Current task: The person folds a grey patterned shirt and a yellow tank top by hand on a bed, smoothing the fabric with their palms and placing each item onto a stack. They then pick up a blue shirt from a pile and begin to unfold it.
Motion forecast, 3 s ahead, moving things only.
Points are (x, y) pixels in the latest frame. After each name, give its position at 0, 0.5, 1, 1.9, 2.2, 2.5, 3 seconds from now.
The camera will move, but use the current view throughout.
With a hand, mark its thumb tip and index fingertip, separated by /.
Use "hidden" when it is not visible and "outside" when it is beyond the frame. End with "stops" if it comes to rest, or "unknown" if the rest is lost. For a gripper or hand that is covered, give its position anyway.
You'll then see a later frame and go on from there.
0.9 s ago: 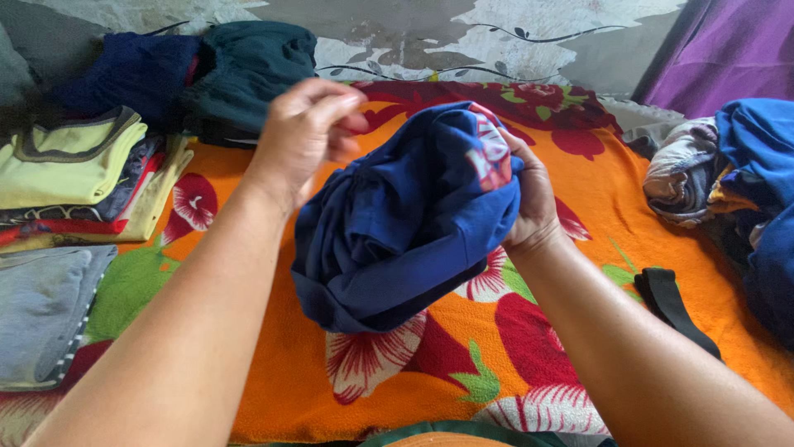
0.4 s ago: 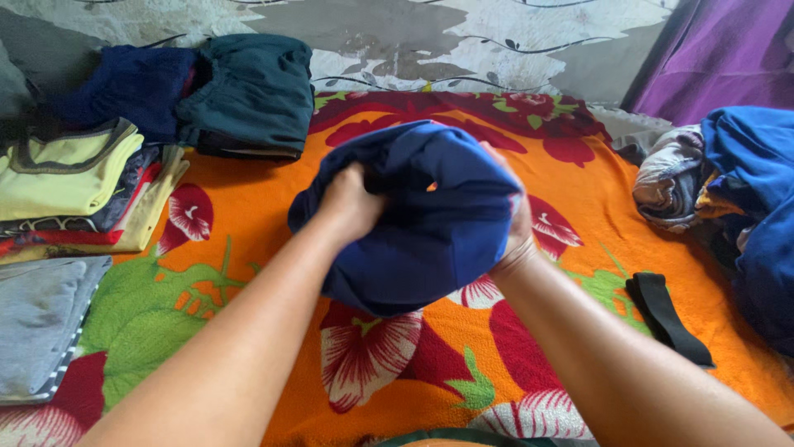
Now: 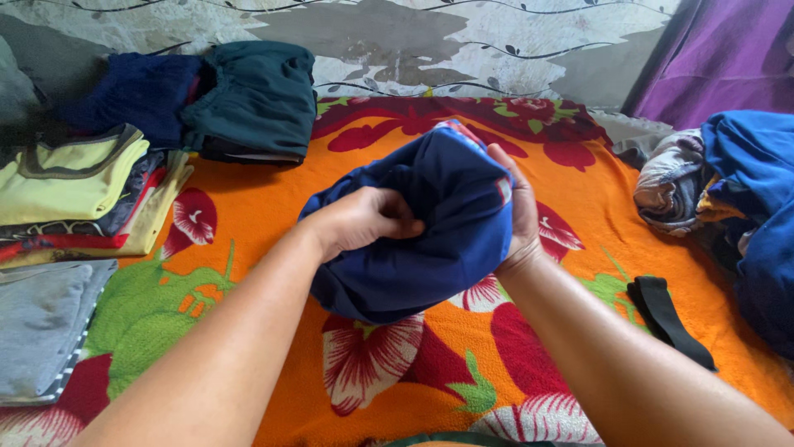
blue shirt with printed logo: (419, 226) (409, 223) (446, 182) (403, 220) (417, 201) (413, 207) (409, 233)
left hand: (423, 234)/(414, 230) (425, 202)/(433, 198) (263, 109)/(284, 109) (345, 172)/(330, 141) (299, 139)/(308, 141) (259, 132)/(292, 141) (263, 161)/(288, 163)
right hand: (490, 147)/(450, 149) (482, 143)/(435, 151) (647, 126)/(614, 125) (453, 229)/(441, 221) (535, 159)/(503, 155) (568, 138)/(541, 156) (462, 175)/(477, 206)

